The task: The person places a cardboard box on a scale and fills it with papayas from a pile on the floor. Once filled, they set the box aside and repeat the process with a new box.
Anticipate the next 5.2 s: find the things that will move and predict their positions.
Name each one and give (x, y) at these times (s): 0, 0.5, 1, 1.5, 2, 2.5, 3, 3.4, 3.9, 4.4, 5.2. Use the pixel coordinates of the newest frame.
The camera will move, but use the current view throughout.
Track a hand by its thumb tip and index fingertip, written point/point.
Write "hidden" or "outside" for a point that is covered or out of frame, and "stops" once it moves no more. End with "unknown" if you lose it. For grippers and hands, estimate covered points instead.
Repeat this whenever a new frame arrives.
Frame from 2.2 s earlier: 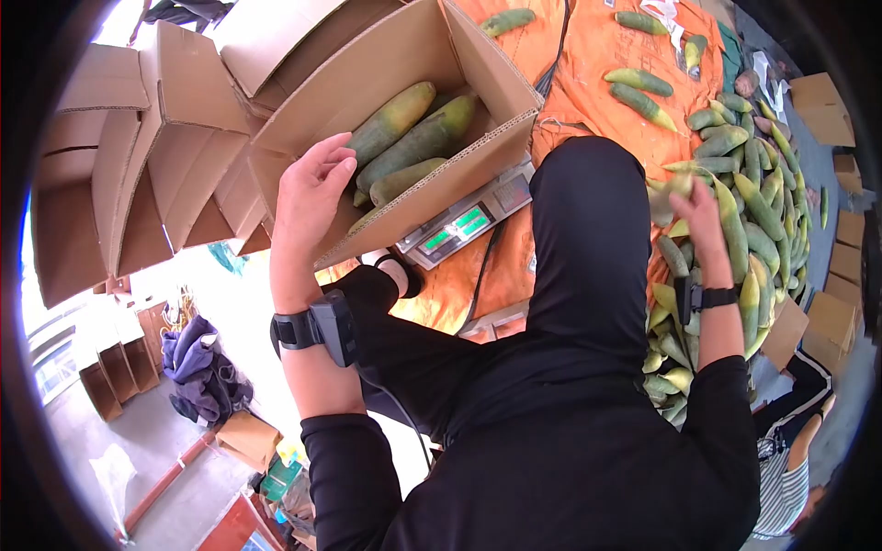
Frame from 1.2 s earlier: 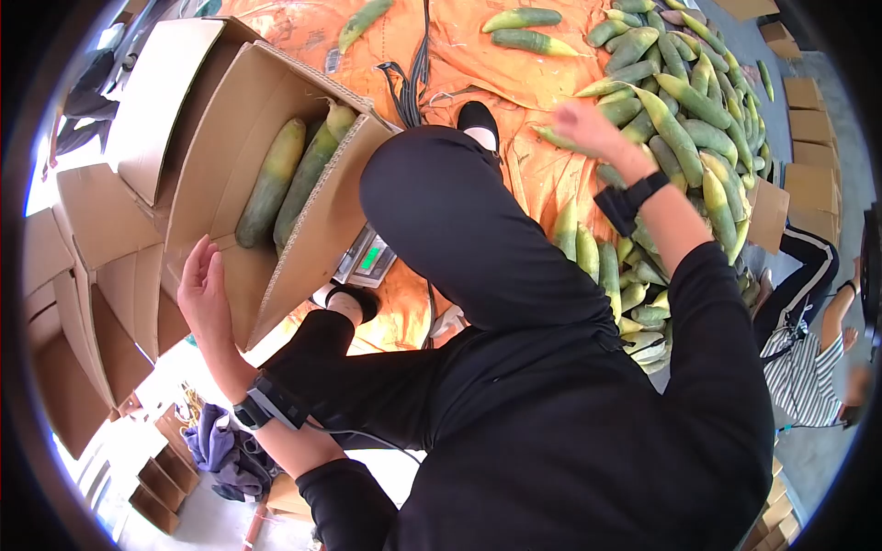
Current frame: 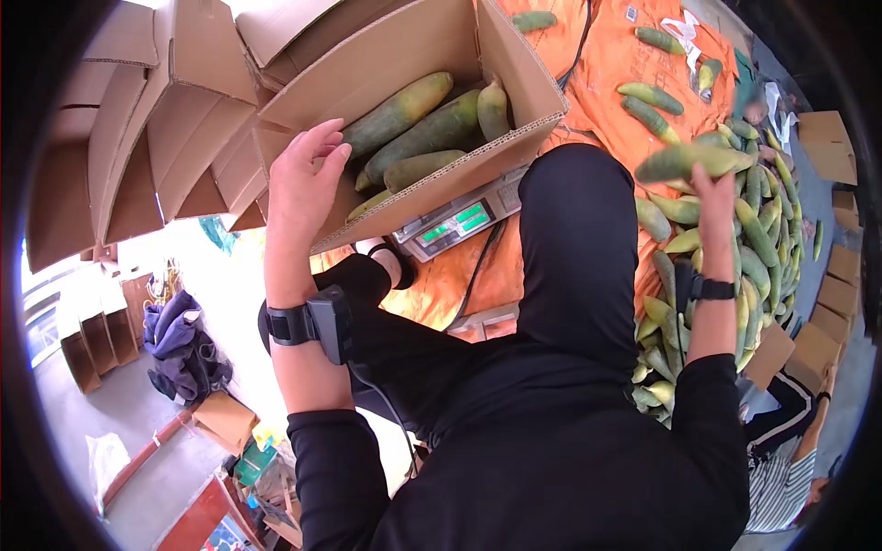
open cardboard box: (411, 124) (411, 124) (411, 124) (411, 124) (411, 124) (411, 124) (411, 124) (400, 120) (395, 116) (256, 268) (369, 451)
curved green-yellow papaya: (689, 163) (422, 70) (395, 137) (389, 141) stops
left hand: (343, 148)/(337, 123) (399, 161)/(351, 74) (369, 174)/(361, 124) (351, 154)/(345, 123) (360, 154)/(353, 126) (357, 156)/(348, 128) (300, 157)/(284, 130) (247, 198)/(243, 197) (267, 212)/(274, 207) (211, 355)/(211, 353) (353, 489)/(352, 495)
right hand: (699, 164)/(706, 150) (437, 54)/(427, 34) (635, 61)/(624, 44) (646, 230)/(647, 226) (634, 288)/(636, 284) (643, 224)/(639, 220) (569, 37)/(565, 32) (494, 31)/(518, 40) (470, 22)/(498, 20) (248, 188)/(268, 160) (352, 434)/(360, 422)

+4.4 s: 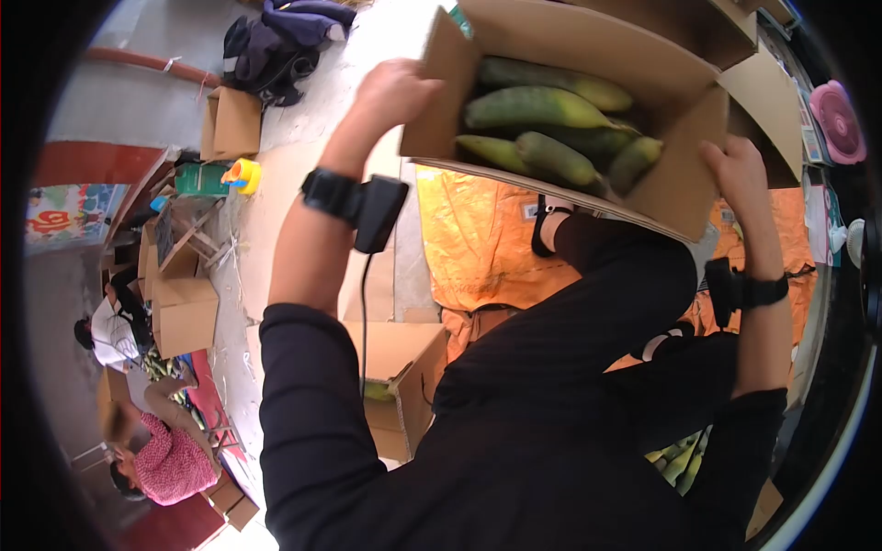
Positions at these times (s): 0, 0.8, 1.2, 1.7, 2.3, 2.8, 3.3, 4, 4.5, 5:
open cardboard box: (565, 121) (342, 309) (349, 301) (397, 296) (397, 296) (397, 296) (397, 296) (397, 296) hidden hidden
open cardboard box: hidden hidden hidden hidden hidden hidden hidden (724, 214) (702, 224) (702, 224)
left hand: (437, 87)/(424, 83) (277, 315)/(268, 317) (274, 314)/(271, 313) (362, 12)/(381, 8) unknown
right hand: (707, 146)/(715, 152) (399, 298)/(415, 297) (526, 193)/(529, 194) (727, 263)/(722, 265) (732, 298)/(731, 293) (728, 303)/(728, 296) (711, 307)/(714, 296) (705, 342)/(708, 325) (721, 342)/(724, 323) (733, 428)/(730, 423)

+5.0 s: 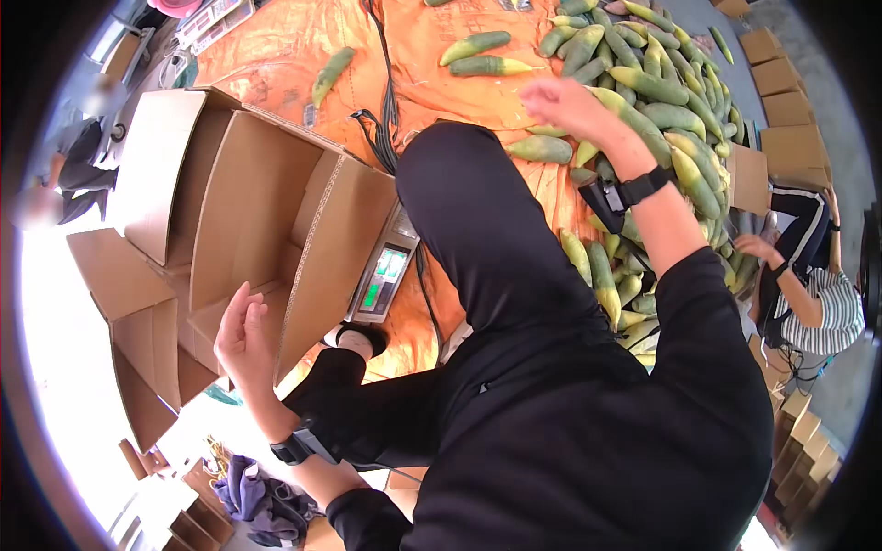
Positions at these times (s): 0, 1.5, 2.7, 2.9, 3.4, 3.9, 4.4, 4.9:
long green-yellow papaya: hidden (570, 168) (267, 256) (292, 248) (311, 245) (321, 261) stops
left hand: (250, 305)/(245, 286) (238, 295)/(233, 277) (265, 301)/(246, 283) (280, 286)/(268, 270) (305, 275)/(291, 255) (317, 295)/(303, 266) (291, 275)/(281, 247) (270, 284)/(257, 252)
right hand: (527, 104)/(522, 106) (564, 175)/(573, 148) (417, 88)/(411, 74) (540, 170)/(543, 164) (581, 265)/(600, 240) (577, 256)/(582, 242) (563, 262)/(569, 243) (560, 108)/(570, 76)

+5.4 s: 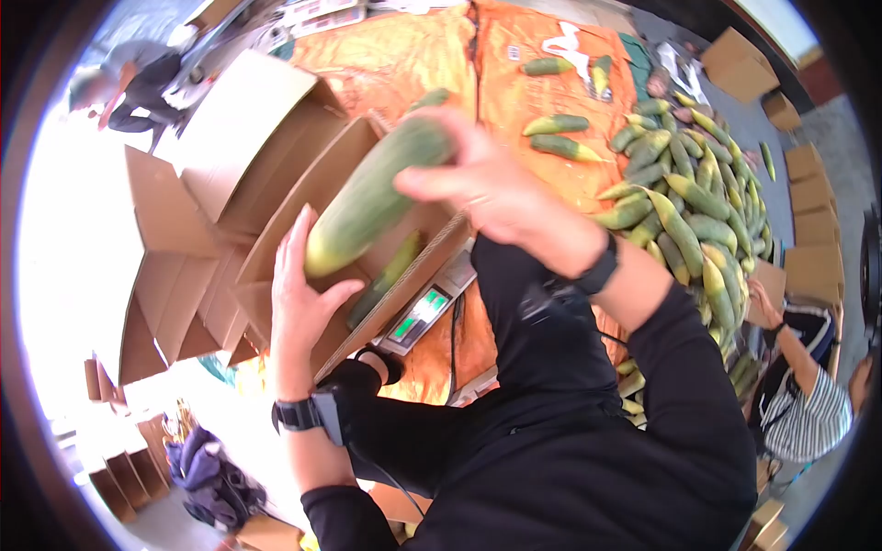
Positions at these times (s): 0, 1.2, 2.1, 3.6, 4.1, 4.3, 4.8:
dark green papaya: (375, 193) (366, 253) stops
grey-green papaya: hidden (645, 324) (630, 221) (378, 286) stops
tapered green-yellow papaya: hidden hidden hidden (587, 301) (597, 270) (600, 256) (491, 106)
left hand: (355, 282)/(308, 209) (344, 298)/(341, 272) (334, 275)/(326, 243) (350, 268)/(343, 256) (348, 276)/(344, 256) (339, 272)/(337, 249) (319, 274)/(295, 221)
right hand: (400, 175)/(402, 130) (667, 311)/(688, 303) (637, 224)/(638, 225) (585, 306)/(596, 288) (586, 310)/(594, 293) (597, 260)/(607, 233) (512, 118)/(527, 48)

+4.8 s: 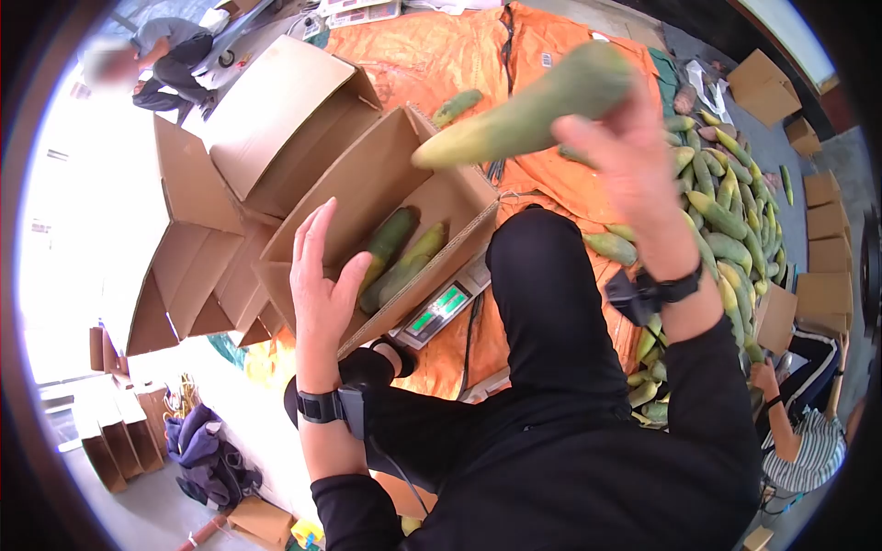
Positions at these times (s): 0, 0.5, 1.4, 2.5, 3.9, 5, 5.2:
plump pale green papaya: (611, 248) (611, 248) (613, 249) (620, 218) (364, 245) stops
tapered green-yellow papaya: (531, 110) (377, 238) (417, 220) stops
long green papaya: (657, 295) (657, 295) (657, 295) (657, 295) (657, 295) (641, 304) (634, 301)
left hand: (353, 257)/(335, 202) (377, 285)/(372, 250) (387, 260)/(386, 232) (366, 258)/(361, 230) (345, 267)/(332, 232) (342, 259)/(338, 239) (343, 258)/(339, 238)
right hand: (560, 122)/(576, 58) (479, 188)/(470, 159) (589, 244)/(594, 227) (646, 198)/(638, 196) (637, 282)/(637, 281) (627, 317)/(644, 325) (611, 322)/(629, 324)

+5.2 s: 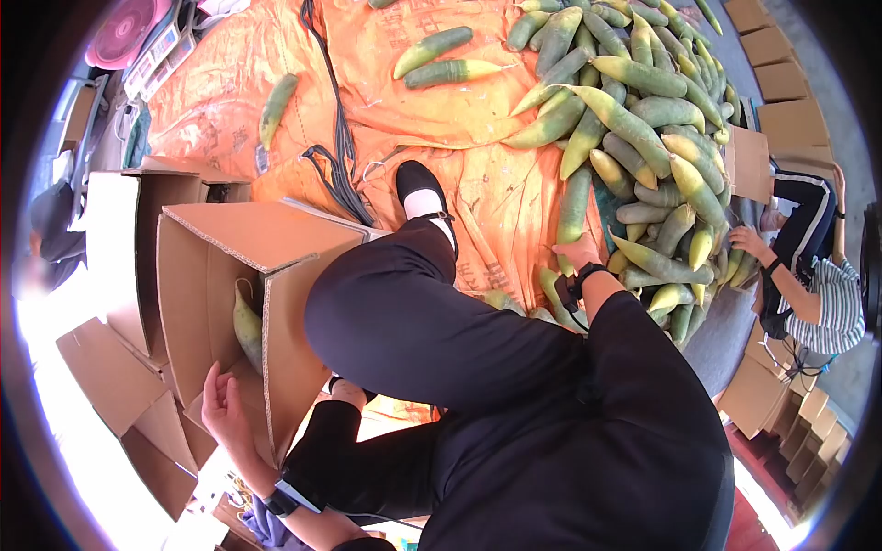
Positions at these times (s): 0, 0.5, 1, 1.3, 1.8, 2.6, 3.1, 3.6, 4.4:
long green papaya: (573, 214) (577, 226) (355, 152) (159, 412) (228, 379) hidden hidden (270, 306) (270, 306)
yellow-tipped green papaya: hidden hidden hidden hidden hidden hidden (633, 257) (592, 232) (79, 421)
left hand: (229, 380)/(216, 363) (223, 392)/(207, 374) (219, 422)/(198, 395) (208, 498)/(175, 432) (243, 423)/(215, 380) (210, 385)/(196, 368) (213, 378)/(202, 362) (214, 385)/(199, 366) (197, 413)/(175, 394)
right hand: (556, 248)/(579, 238) (575, 227)/(571, 236) (382, 289)/(369, 189) (231, 486)/(207, 433) (254, 483)/(243, 467) (581, 237)/(580, 230) (646, 268)/(648, 254) (594, 258)/(601, 231) (135, 487)/(79, 407)

